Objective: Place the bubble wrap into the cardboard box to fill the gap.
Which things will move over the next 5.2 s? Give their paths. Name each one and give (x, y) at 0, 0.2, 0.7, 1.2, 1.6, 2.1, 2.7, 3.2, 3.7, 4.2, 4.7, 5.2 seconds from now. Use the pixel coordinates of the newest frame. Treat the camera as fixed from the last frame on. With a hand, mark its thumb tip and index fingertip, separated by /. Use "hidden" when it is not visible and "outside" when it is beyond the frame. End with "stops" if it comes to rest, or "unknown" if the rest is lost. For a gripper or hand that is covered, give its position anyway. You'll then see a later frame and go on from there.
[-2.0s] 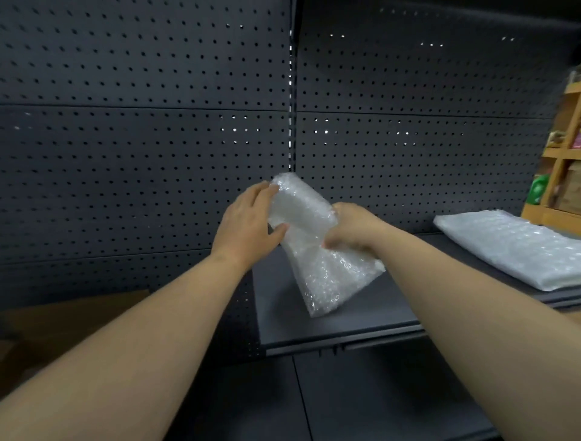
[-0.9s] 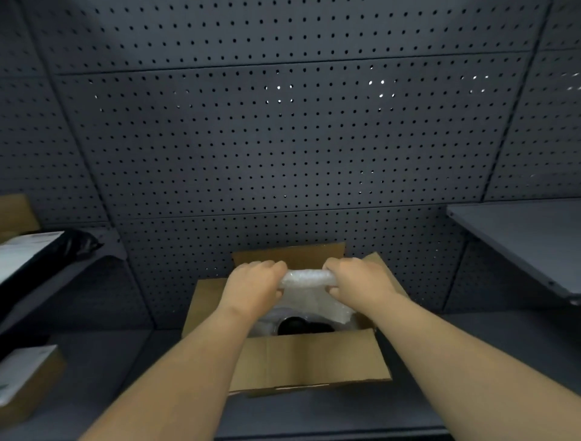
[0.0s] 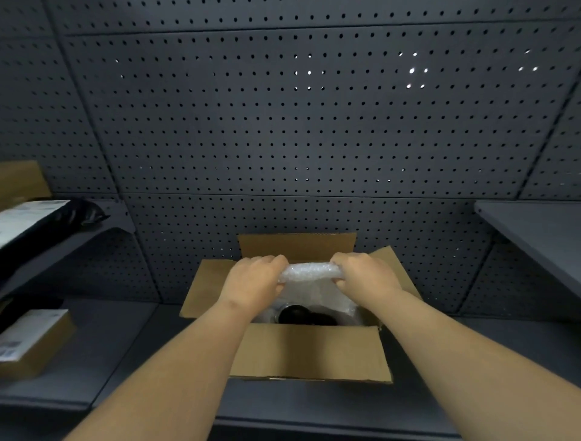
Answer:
small folded clear bubble wrap: (310, 282) (306, 282) (303, 313) (302, 322) (299, 319) (299, 325) (300, 323) (301, 329) stops
left hand: (281, 271)/(284, 262) (280, 275)/(282, 266) (285, 318)/(280, 311) (291, 323)/(284, 321) (289, 306)/(283, 299) (281, 329)/(283, 322) (291, 311)/(286, 308) (286, 329)/(288, 317) (279, 328)/(287, 316) (279, 328)/(282, 325) (284, 328)/(288, 323) (283, 328)/(290, 316)
right hand: (340, 272)/(336, 268) (332, 274)/(330, 271) (324, 317)/(329, 312) (321, 328)/(324, 329) (313, 312)/(315, 304) (322, 333)/(322, 317) (314, 317)/(316, 315) (315, 331)/(312, 322) (323, 334)/(321, 326) (323, 329)/(326, 330) (321, 332)/(320, 318) (325, 330)/(324, 322)

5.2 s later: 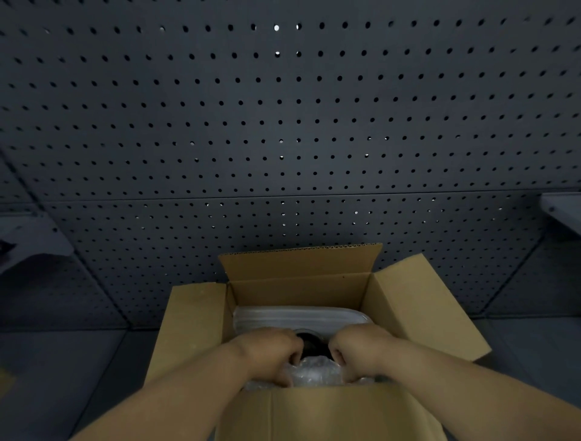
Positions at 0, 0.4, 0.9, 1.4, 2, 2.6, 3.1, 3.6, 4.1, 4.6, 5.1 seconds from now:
small folded clear bubble wrap: (316, 374) (317, 376) (314, 378) (310, 379) (316, 381) (313, 382) (313, 375) (309, 369) (303, 366) (305, 371) (303, 372)
left hand: (292, 375)/(297, 353) (297, 374)/(299, 363) (297, 381)/(298, 369) (295, 380)/(294, 365) (295, 381)/(292, 347) (294, 378)/(288, 307) (287, 380)/(282, 303) stops
right hand: (346, 371)/(346, 366) (344, 370)/(345, 365) (335, 387)/(332, 369) (333, 369)/(338, 372) (337, 382)/(320, 316) (345, 368)/(323, 302) (361, 363)/(330, 298) (356, 369)/(330, 300) (334, 372)/(327, 298) (336, 379)/(328, 298) (337, 373)/(329, 296)

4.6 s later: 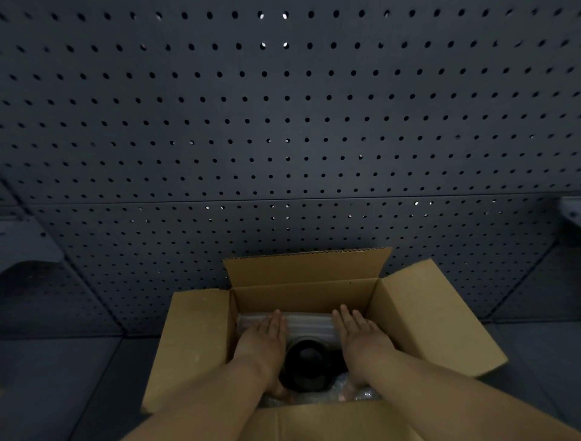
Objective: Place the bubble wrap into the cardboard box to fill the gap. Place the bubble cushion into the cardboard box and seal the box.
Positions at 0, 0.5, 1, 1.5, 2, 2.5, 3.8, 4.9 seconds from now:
small folded clear bubble wrap: (320, 397) (317, 398) (315, 404) (315, 395) (303, 439) (303, 439) hidden hidden
left hand: (295, 390)/(288, 308) (292, 387)/(287, 308) (290, 388)/(281, 310) (289, 390)/(283, 315) (290, 369)/(280, 299) (382, 233)/(347, 244) outside outside
right hand: (344, 391)/(334, 305) (344, 385)/(334, 303) (344, 383)/(337, 303) (346, 386)/(335, 305) (338, 376)/(337, 295) (453, 240)/(453, 246) outside outside

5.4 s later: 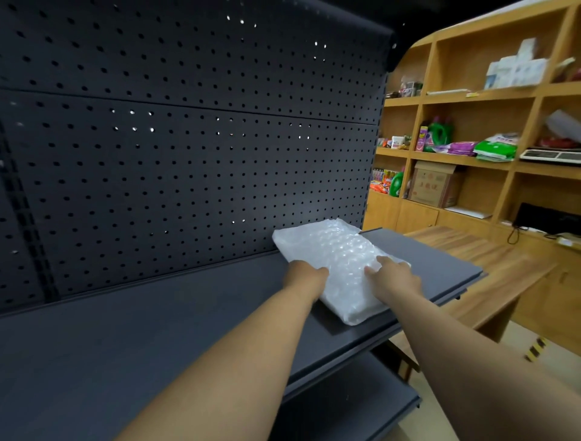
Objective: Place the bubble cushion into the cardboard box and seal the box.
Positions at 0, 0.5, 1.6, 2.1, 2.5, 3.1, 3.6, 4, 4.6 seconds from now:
large white bubble cushion: (338, 266) (323, 254) (125, 247) outside outside outside hidden hidden hidden
left hand: (325, 266)/(308, 266) (313, 273)/(296, 246) outside outside unknown
right hand: (369, 262)/(378, 255) (356, 260)/(367, 251) (120, 292)/(140, 276) outside outside unknown

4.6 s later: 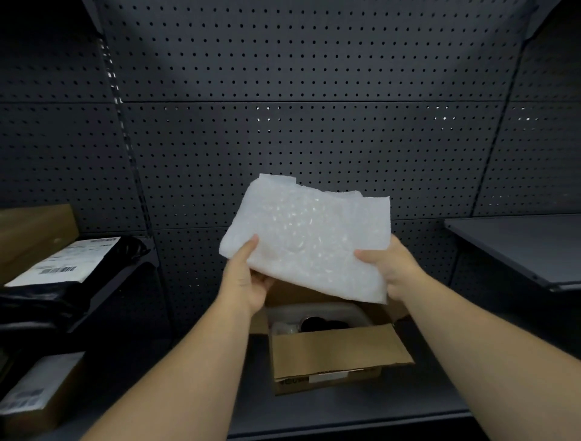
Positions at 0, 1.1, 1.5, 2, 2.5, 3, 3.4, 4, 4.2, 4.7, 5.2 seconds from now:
large white bubble cushion: (310, 238) (353, 263) (342, 259) (342, 247) (333, 266) (328, 270) (327, 271) (325, 275) (332, 266) (345, 252) (345, 252)
brown cardboard box: (327, 341) (327, 341) (327, 341) (327, 341) (327, 341) (327, 341) (327, 341) (327, 341) (327, 341) (340, 320) (343, 315)
left hand: (263, 237)/(260, 237) (295, 294)/(290, 294) (284, 293)/(284, 293) (307, 297)/(307, 275) (299, 330)/(309, 307) (296, 336)/(311, 303) (295, 334)/(311, 304) (297, 336)/(314, 308) (301, 323)/(308, 301) (315, 278)/(310, 266) (317, 275)/(313, 254)
right hand: (353, 252)/(358, 233) (351, 288)/(354, 281) (349, 285)/(354, 282) (345, 305)/(328, 272) (353, 322)/(328, 299) (347, 329)/(322, 296) (348, 327)/(322, 298) (347, 331)/(321, 302) (347, 311)/(329, 287) (386, 268)/(388, 264) (350, 270)/(356, 276)

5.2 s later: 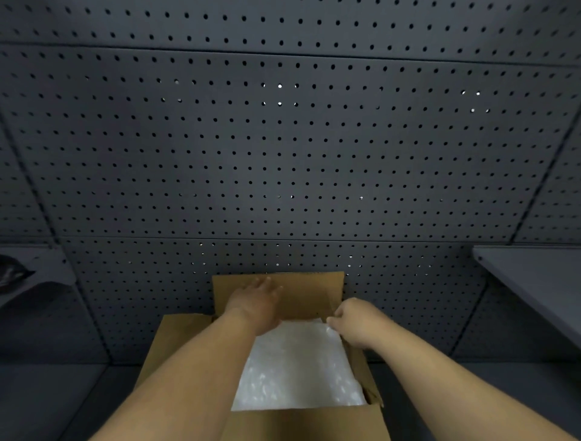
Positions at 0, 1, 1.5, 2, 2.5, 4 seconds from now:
brown cardboard box: (298, 409) (282, 403) (283, 404) (289, 402) (289, 404) (290, 394)
left hand: (282, 313)/(282, 281) (191, 331)/(170, 301) (200, 311)/(186, 317) (268, 358)/(259, 345) (246, 357)/(260, 344) (264, 331)/(246, 332)
right hand: (326, 316)/(336, 320) (319, 377)/(307, 339) (319, 376)/(307, 339) (320, 379)/(311, 343) (315, 322)/(317, 264) (318, 405)/(286, 330)

